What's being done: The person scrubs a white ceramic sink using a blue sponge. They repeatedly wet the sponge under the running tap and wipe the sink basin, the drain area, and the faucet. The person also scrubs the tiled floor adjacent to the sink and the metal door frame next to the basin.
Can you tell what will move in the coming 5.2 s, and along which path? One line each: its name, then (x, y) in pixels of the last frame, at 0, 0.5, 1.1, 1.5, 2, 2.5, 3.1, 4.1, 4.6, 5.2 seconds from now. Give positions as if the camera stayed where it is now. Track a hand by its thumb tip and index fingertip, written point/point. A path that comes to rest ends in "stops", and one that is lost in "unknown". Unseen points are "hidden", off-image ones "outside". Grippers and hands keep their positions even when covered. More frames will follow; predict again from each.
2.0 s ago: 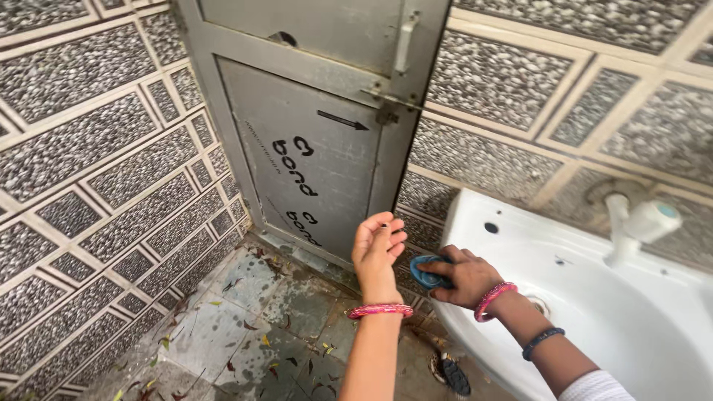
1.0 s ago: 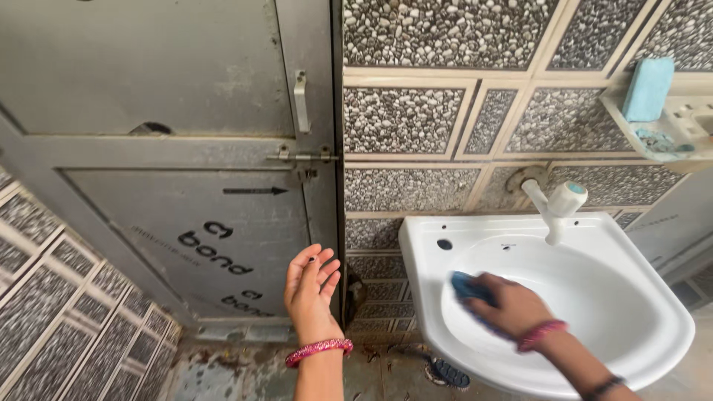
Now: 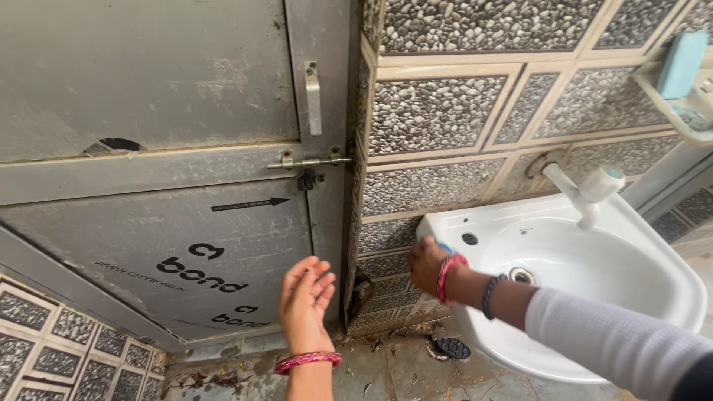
blue scrub brush: (442, 251) (448, 255) (447, 246) (439, 217) (457, 293) (440, 216) (466, 310) (471, 350) outside outside
left hand: (311, 269)/(315, 259) (301, 223)/(306, 216) (200, 259)/(208, 248) (222, 271)/(230, 261) (214, 280)/(221, 270) (224, 288)/(233, 278) (271, 268)/(279, 262) (316, 308)/(326, 301) (364, 308)/(373, 303) (414, 330)/(422, 324)
right hand: (429, 282)/(429, 273) (443, 299)/(437, 284) (436, 280)/(433, 274) (437, 250)/(431, 241) (469, 346)/(456, 328) (427, 249)/(420, 239) (456, 342)/(455, 327) (453, 377)/(449, 358) outside outside

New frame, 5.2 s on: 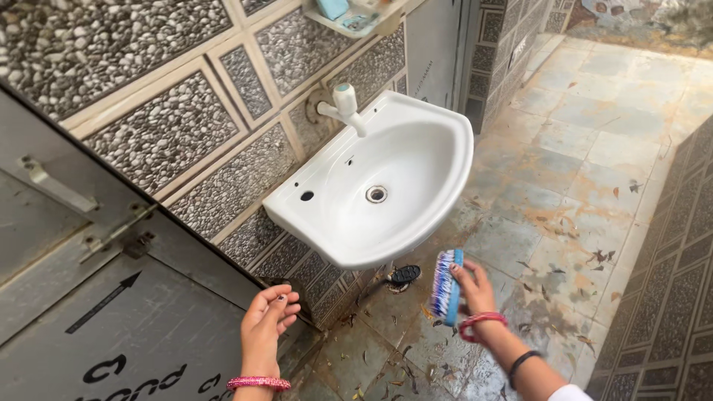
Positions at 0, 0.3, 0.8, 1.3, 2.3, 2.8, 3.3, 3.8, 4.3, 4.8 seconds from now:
blue scrub brush: (448, 287) (417, 274) (409, 281) (423, 255) (464, 216) (427, 260) (474, 189) (459, 235) (472, 190) (465, 201)
left hand: (280, 298)/(288, 289) (281, 257)/(289, 251) (290, 223)/(299, 220) (378, 256)/(389, 251) (404, 225)/(413, 225) (419, 201)/(424, 201) (392, 168)/(397, 167) (385, 155)/(390, 154) (387, 152)/(392, 152) (403, 129)/(407, 130)
right hand: (456, 270)/(457, 264) (447, 263)/(429, 270) (439, 271)/(420, 266) (451, 244)/(438, 250) (483, 201)/(468, 204) (447, 243)/(431, 243) (486, 173)/(473, 182) (471, 218)/(456, 222) (479, 173)/(467, 178) (469, 185)/(460, 193)

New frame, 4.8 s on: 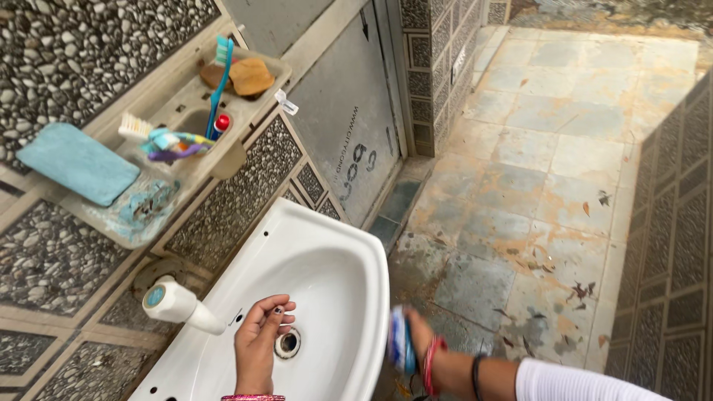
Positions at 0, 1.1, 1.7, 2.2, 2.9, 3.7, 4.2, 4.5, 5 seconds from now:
blue scrub brush: (401, 340) (405, 296) (400, 250) (351, 236) (378, 255) (374, 257) (324, 224) stops
left hand: (277, 308)/(287, 298) (305, 275)/(311, 268) (286, 267)/(293, 263) (296, 256)/(300, 251) (307, 242)/(310, 240) (308, 276)/(310, 274) (298, 262)/(300, 261) (276, 269)/(276, 264) (153, 302)/(145, 293)
right hand: (406, 310)/(393, 329) (398, 270)/(388, 293) (376, 236)/(376, 251) (336, 216)/(338, 230) (358, 241)/(363, 253) (353, 237)/(356, 243) (307, 206)/(312, 216) (302, 204)/(304, 210) (305, 202)/(304, 211)

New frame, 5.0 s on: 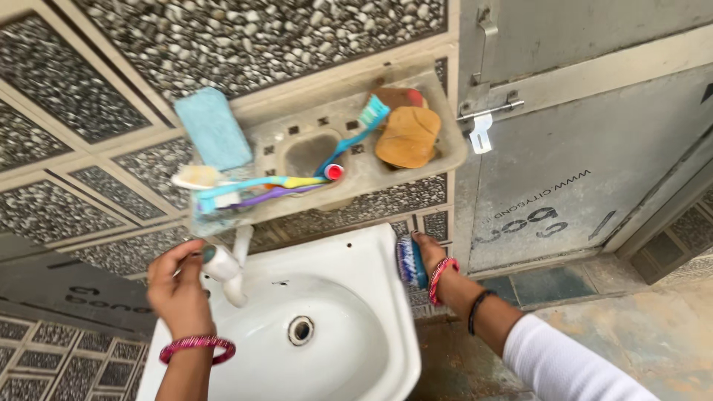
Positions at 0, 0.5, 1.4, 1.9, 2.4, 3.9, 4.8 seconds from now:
blue scrub brush: (411, 262) (427, 283) (360, 284) (360, 290) (337, 260) (323, 252) (350, 245)
left hand: (197, 257)/(198, 246) (246, 233)/(240, 252) (234, 235)/(237, 250) (234, 244)/(237, 235) (234, 237)/(241, 233) (230, 236)/(227, 258) (232, 229)/(234, 250)
right hand: (414, 232)/(409, 235) (427, 256)/(418, 266) (357, 315)/(350, 276) (355, 318)/(355, 279) (328, 282)/(331, 250) (313, 273)/(321, 244) (350, 269)/(342, 241)

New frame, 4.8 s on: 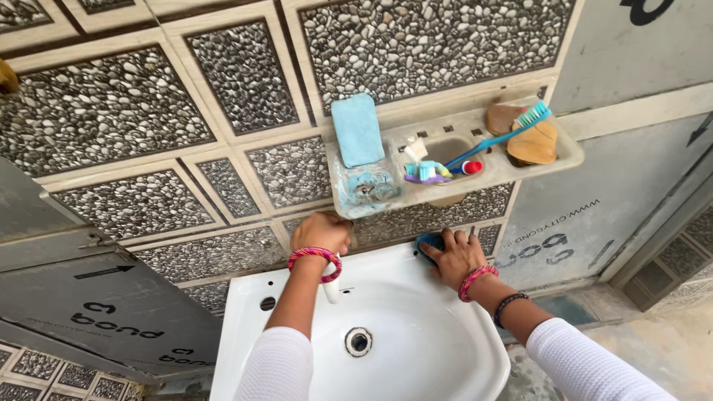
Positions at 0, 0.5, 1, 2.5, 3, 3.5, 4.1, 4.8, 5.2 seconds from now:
blue scrub brush: (431, 247) (409, 250) hidden (363, 259) (377, 256) (391, 252) (432, 264) (448, 284) (426, 251)
right hand: (433, 269)/(422, 245) (405, 271)/(403, 245) (314, 296)/(312, 284) (369, 284)/(353, 262) (333, 292)/(326, 271) (398, 275)/(383, 251) (438, 290)/(425, 262) (454, 309)/(440, 279) (426, 271)/(414, 248)

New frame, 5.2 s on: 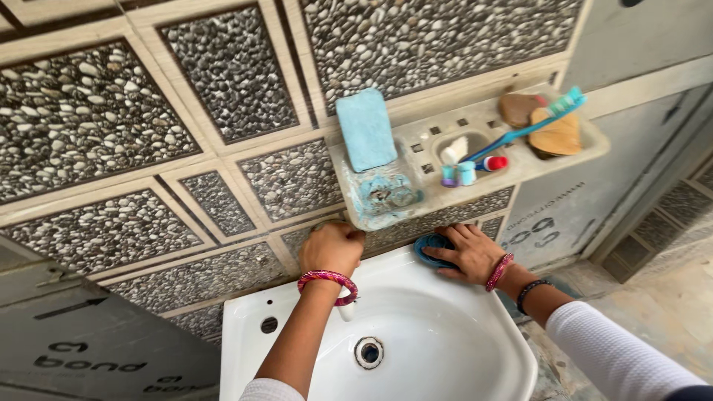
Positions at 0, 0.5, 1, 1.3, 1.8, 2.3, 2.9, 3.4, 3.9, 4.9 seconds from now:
blue scrub brush: (436, 251) (399, 266) (363, 282) (401, 260) (467, 283) (489, 370) (466, 291) (417, 262) (382, 264) (484, 339)
right hand: (438, 272)/(423, 248) (340, 310)/(330, 283) (366, 302)/(352, 282) (411, 285)/(391, 260) (472, 311)/(458, 279) outside/(474, 367) (470, 315)/(454, 285) (422, 285)/(405, 259) (376, 296)/(351, 285) (500, 379)/(468, 344)

